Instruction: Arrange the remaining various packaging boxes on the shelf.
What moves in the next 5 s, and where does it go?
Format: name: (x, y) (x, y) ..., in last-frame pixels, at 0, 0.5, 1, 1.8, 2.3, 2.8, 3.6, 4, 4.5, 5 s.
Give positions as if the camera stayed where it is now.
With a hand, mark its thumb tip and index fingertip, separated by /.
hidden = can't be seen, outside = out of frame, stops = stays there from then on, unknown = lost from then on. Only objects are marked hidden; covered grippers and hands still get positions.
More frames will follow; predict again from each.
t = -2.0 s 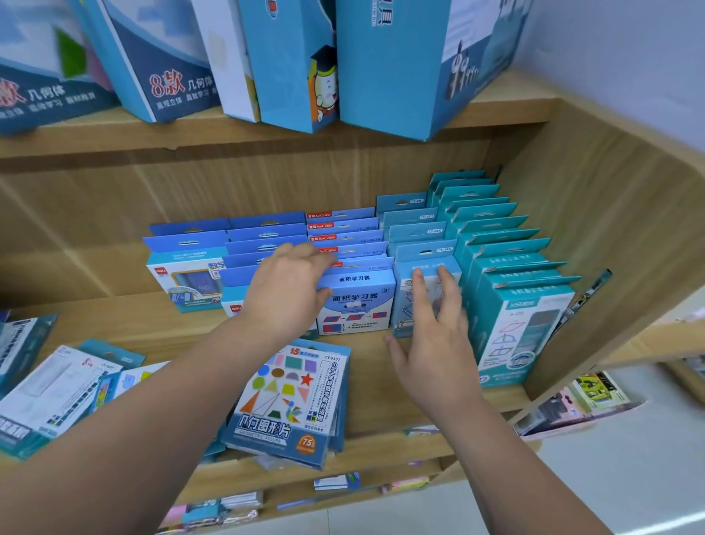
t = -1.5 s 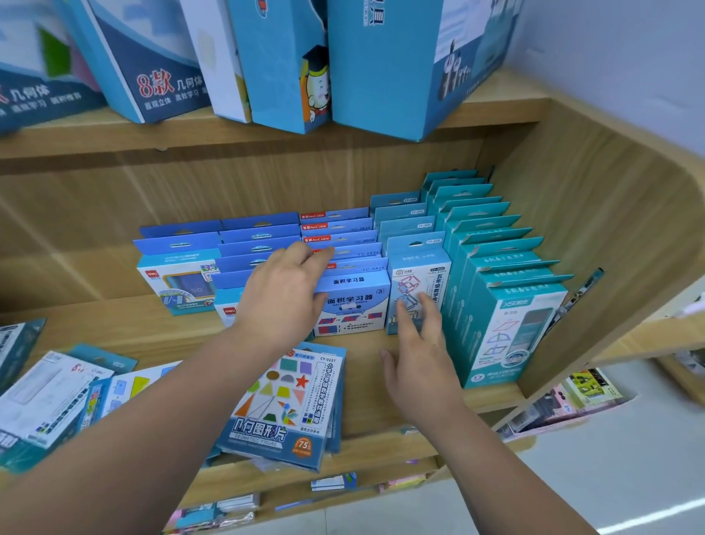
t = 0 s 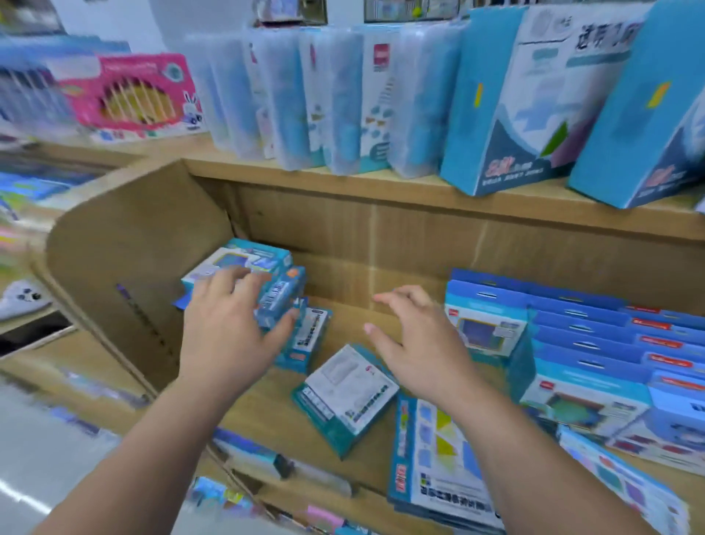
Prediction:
Deli box with blue window and orange frame: (237, 265) (237, 265) (258, 276) (327, 298) (377, 304) (445, 335) (483, 336) stops
blue box with colourful shapes: (628, 485) (628, 485) (628, 485) (628, 485) (628, 485) (628, 485) (628, 485) (614, 523) (635, 507) (467, 344)
left hand: (290, 310)/(261, 284) (257, 303)/(234, 274) (255, 309)/(241, 283) (221, 302)/(221, 287) (333, 300)/(337, 283) (417, 334)/(422, 314) (469, 353)/(453, 339) (586, 465)/(546, 464) (581, 438)/(561, 427) (433, 332)/(437, 316)
right hand: (367, 324)/(373, 301) (292, 284)/(301, 272) (275, 258)/(287, 254) (340, 303)/(355, 285) (394, 343)/(404, 309) (537, 364)/(538, 350) (622, 461)/(640, 454) (633, 508)/outside (668, 488)/outside (522, 360)/(536, 340)

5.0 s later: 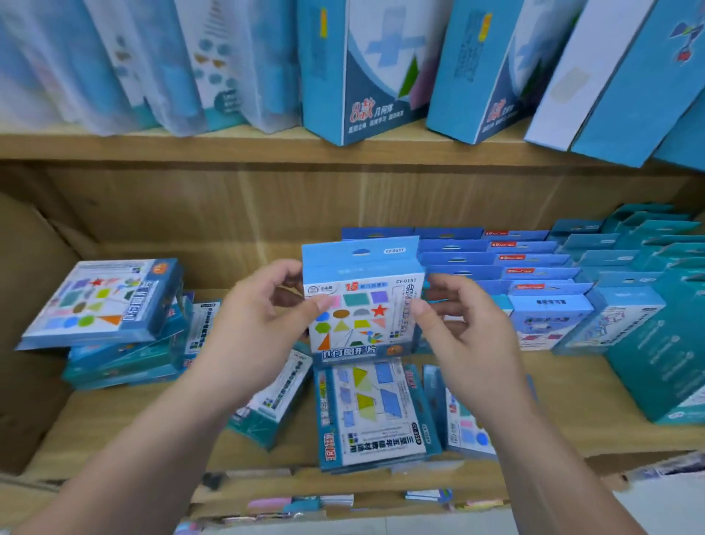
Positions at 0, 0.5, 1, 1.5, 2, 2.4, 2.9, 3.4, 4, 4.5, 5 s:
blue box with colourful shapes: (363, 301) (279, 286) (302, 265) (303, 242) stops
blue box with colourful shapes: (468, 419) (468, 419) (468, 419) (468, 419) (483, 407) (535, 385) (391, 286) (283, 286) (297, 277) (305, 277) (302, 290)
left hand: (331, 297)/(331, 280) (258, 282)/(255, 274) (283, 270)/(273, 250) (305, 282)/(286, 257) (413, 427)/(396, 348) (412, 417)/(396, 345) (307, 288)/(347, 294) (267, 298)/(255, 281) (276, 279)/(268, 252) (287, 282)/(254, 245) (286, 398)/(262, 350)
right hand: (415, 302)/(424, 281) (348, 304)/(351, 287) (366, 310)/(365, 289) (416, 345)/(410, 329) (482, 463)/(488, 353) (537, 453)/(540, 334) (367, 364)/(439, 256) (309, 349)/(353, 267) (328, 371)/(347, 370) (326, 370)/(346, 367) (315, 362)/(338, 360)

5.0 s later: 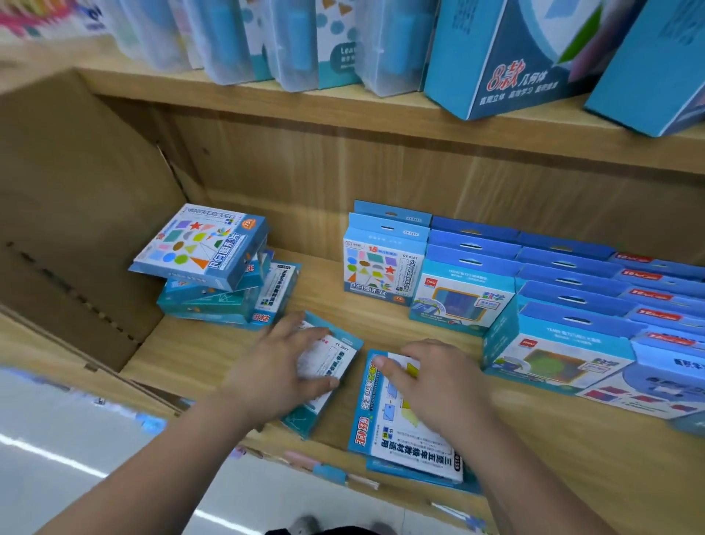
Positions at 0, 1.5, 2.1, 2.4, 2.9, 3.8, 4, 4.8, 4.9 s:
blue box with colourful shapes: (202, 245) (202, 245) (202, 244) (202, 243) (200, 243) (315, 289) (340, 273) (366, 267) (370, 269)
teal box with yellow triangles and blue quadrilaterals: (413, 417) (341, 217) (301, 233) (308, 234) (308, 226) stops
white and teal box with line diagrams: (319, 370) (279, 392) stops
left hand: (339, 380)/(325, 324) (239, 257)/(227, 236) (229, 274)/(228, 251) (234, 274)/(231, 250) (227, 274)/(187, 221) (285, 382)/(312, 265) (313, 293)/(294, 230) (350, 262)/(342, 234) (354, 265)/(344, 239)
right hand: (375, 353)/(398, 356) (358, 217)/(372, 187) (290, 214)/(295, 181) (319, 210)/(310, 203) (331, 231)/(336, 234) (350, 272)/(350, 266) (379, 276)/(385, 261) (395, 397)/(423, 337) (400, 414)/(427, 346)

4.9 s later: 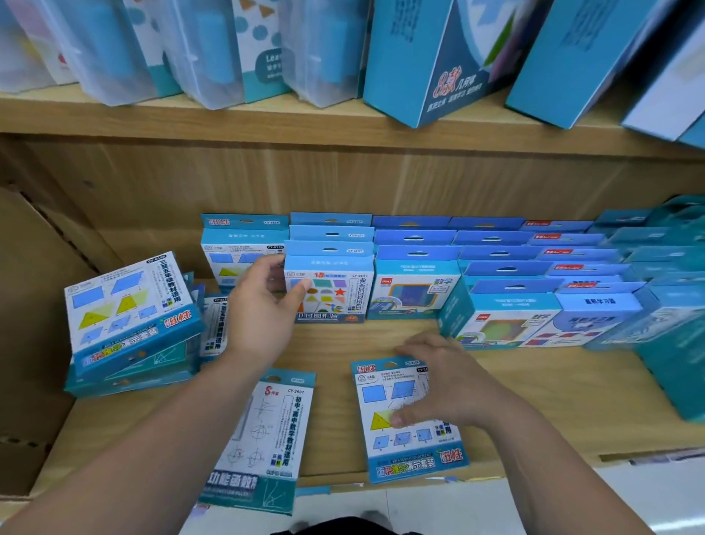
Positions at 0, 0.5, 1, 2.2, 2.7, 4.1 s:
teal box with yellow triangles and blue quadrilaterals: (408, 418) (407, 420) (413, 425) (301, 321) (273, 289) (221, 279)
teal box with yellow triangles and blue quadrilaterals: (132, 311) (132, 311) (132, 311) (137, 305) (119, 311) (115, 308)
left hand: (306, 281)/(290, 256) (307, 306)/(287, 307) (392, 391)/(382, 376) (230, 359)/(234, 332) (197, 386)/(212, 355) (152, 358)/(56, 275)
right hand: (388, 418)/(392, 342) (387, 421)/(393, 368) (398, 434)/(409, 380) (300, 320)/(313, 278) (280, 288)/(293, 244) (217, 264)/(236, 258)

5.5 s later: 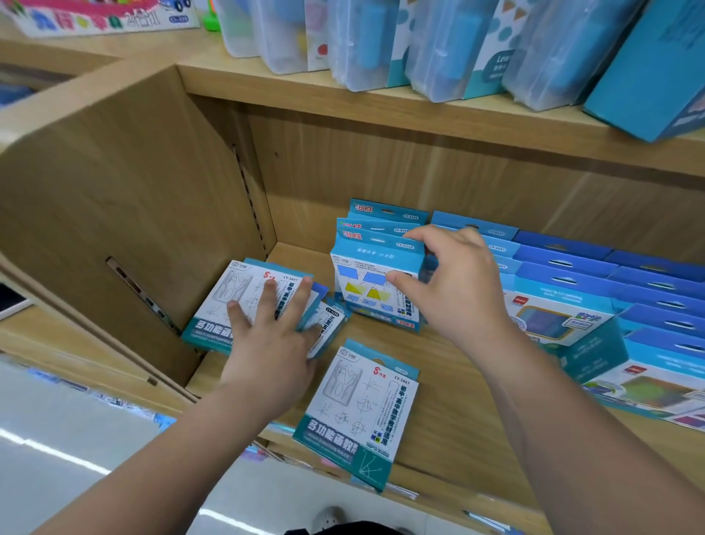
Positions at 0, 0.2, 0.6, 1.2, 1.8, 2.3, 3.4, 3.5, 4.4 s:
teal box with yellow triangles and blue quadrilaterals: (377, 278) (370, 276) (371, 272) (358, 269) stops
white and teal box with line diagrams: (358, 413) (358, 413) (358, 413) (358, 413) (370, 404) (399, 405) (264, 209) (272, 210) (295, 209)
white and teal box with line diagrams: (242, 307) (238, 319) (235, 319) (266, 314) (296, 318) (294, 318) (273, 318) (274, 321) (272, 330)
left hand: (319, 352)/(321, 316) (315, 364)/(319, 325) (311, 366)/(309, 315) (290, 349)/(255, 292) (315, 357)/(271, 278) (316, 354)/(276, 280) (285, 357)/(246, 308) (285, 357)/(247, 305) (302, 240)/(305, 201)
right hand: (389, 273)/(406, 236) (378, 273)/(397, 236) (386, 273)/(405, 231) (389, 295)/(399, 272) (367, 405)/(393, 336) (402, 410)/(414, 349) (291, 206)/(288, 158) (292, 206)/(289, 159) (348, 254)/(377, 222)

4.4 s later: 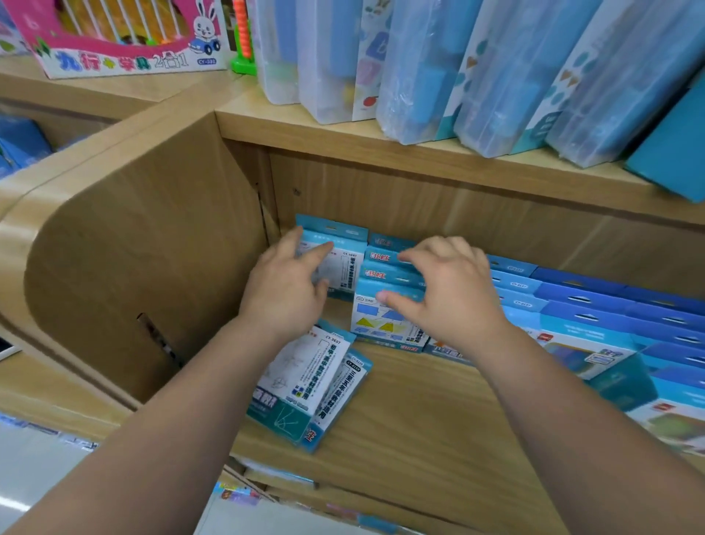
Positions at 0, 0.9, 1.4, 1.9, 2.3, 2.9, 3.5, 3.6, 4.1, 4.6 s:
white and teal box with line diagrams: (332, 254) (321, 225) stops
white and teal box with line diagrams: (295, 375) (295, 375) (302, 362) (321, 325) (318, 250) (312, 271) stops
Deli box with blue window and orange frame: hidden hidden hidden hidden (299, 359) (293, 364) (299, 363) (304, 367) (400, 375) (539, 413)
left hand: (325, 279)/(326, 239) (318, 292)/(306, 253) (330, 402)/(269, 311) (341, 400)/(280, 295) (324, 399)/(277, 327) (319, 415)/(283, 351) (319, 416)/(290, 348) (321, 421)/(293, 347) (399, 454)/(381, 354) (503, 411)/(496, 354)
right hand: (378, 295)/(402, 259) (392, 319)/(410, 266) (333, 344)/(350, 325) (353, 318)/(355, 306) (341, 236)/(350, 211) (324, 261)/(335, 234) (335, 268)/(352, 239) (348, 285)/(363, 269) (443, 384)/(441, 360) (583, 418)/(592, 392)

